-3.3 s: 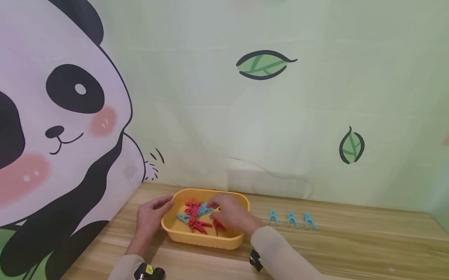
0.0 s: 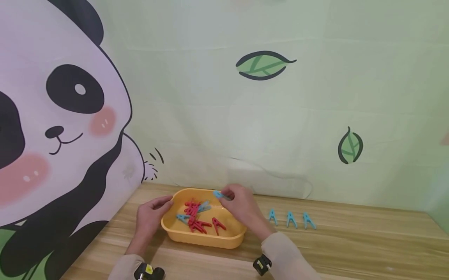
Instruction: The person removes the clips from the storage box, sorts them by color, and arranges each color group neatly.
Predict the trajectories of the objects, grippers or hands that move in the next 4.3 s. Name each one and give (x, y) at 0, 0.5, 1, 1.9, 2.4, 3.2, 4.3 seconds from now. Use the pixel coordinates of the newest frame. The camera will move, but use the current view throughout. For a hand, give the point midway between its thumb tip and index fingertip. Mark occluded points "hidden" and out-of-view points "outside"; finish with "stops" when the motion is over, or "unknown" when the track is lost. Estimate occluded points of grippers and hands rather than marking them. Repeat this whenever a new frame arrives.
blue plastic clip: (220, 195) (236, 197) (255, 204) (270, 220) (273, 229) (275, 233) (275, 234)
right hand: (218, 193) (233, 195) (250, 201) (266, 216) (268, 222) stops

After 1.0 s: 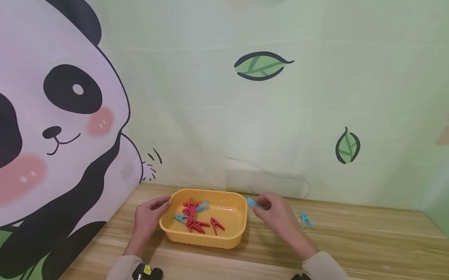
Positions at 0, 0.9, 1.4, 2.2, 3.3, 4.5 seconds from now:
blue plastic clip: (253, 204) (269, 219) (271, 228) (273, 233) stops
right hand: (248, 201) (264, 216) (266, 222) (267, 225) (267, 225) (248, 203)

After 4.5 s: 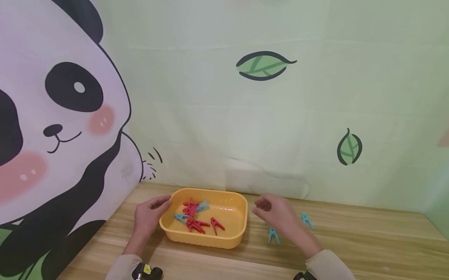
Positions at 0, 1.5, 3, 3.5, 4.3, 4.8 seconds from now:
right hand: (249, 203) (206, 203) (204, 207) (205, 208) (202, 200) (209, 200)

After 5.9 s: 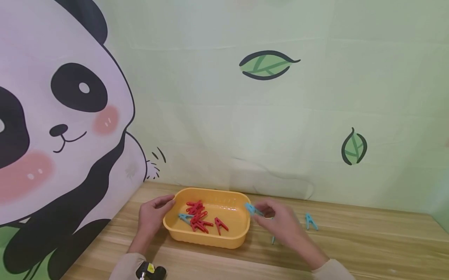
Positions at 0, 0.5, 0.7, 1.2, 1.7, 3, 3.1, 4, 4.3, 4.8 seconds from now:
blue plastic clip: (253, 209) (273, 215) (279, 217) (291, 224) (296, 233) (298, 238) stops
right hand: (249, 207) (268, 212) (273, 215) (285, 221) (288, 229) (290, 232) (290, 231) (255, 207) (234, 207) (209, 207)

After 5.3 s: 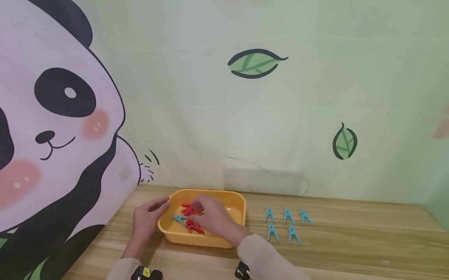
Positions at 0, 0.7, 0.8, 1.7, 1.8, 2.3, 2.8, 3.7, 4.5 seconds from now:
blue plastic clip: (180, 219) (180, 219) (180, 219) (181, 219) (182, 219) (182, 220) (179, 214) (197, 206) (242, 209)
right hand: (190, 207) (180, 210) (179, 210) (181, 215) (182, 215) (183, 216) (180, 211) (197, 204) (238, 208)

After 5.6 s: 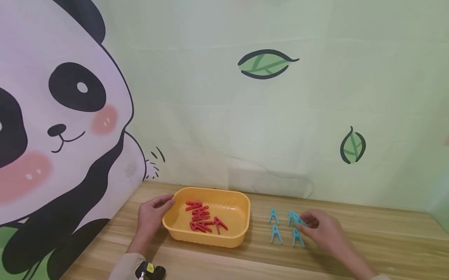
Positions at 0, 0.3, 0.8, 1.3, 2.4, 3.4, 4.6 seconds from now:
blue plastic clip: (297, 219) (305, 223) (313, 229) (318, 236) (315, 237) hidden (317, 239)
right hand: (289, 216) (296, 220) (305, 226) (309, 232) (305, 231) (267, 206) (216, 210)

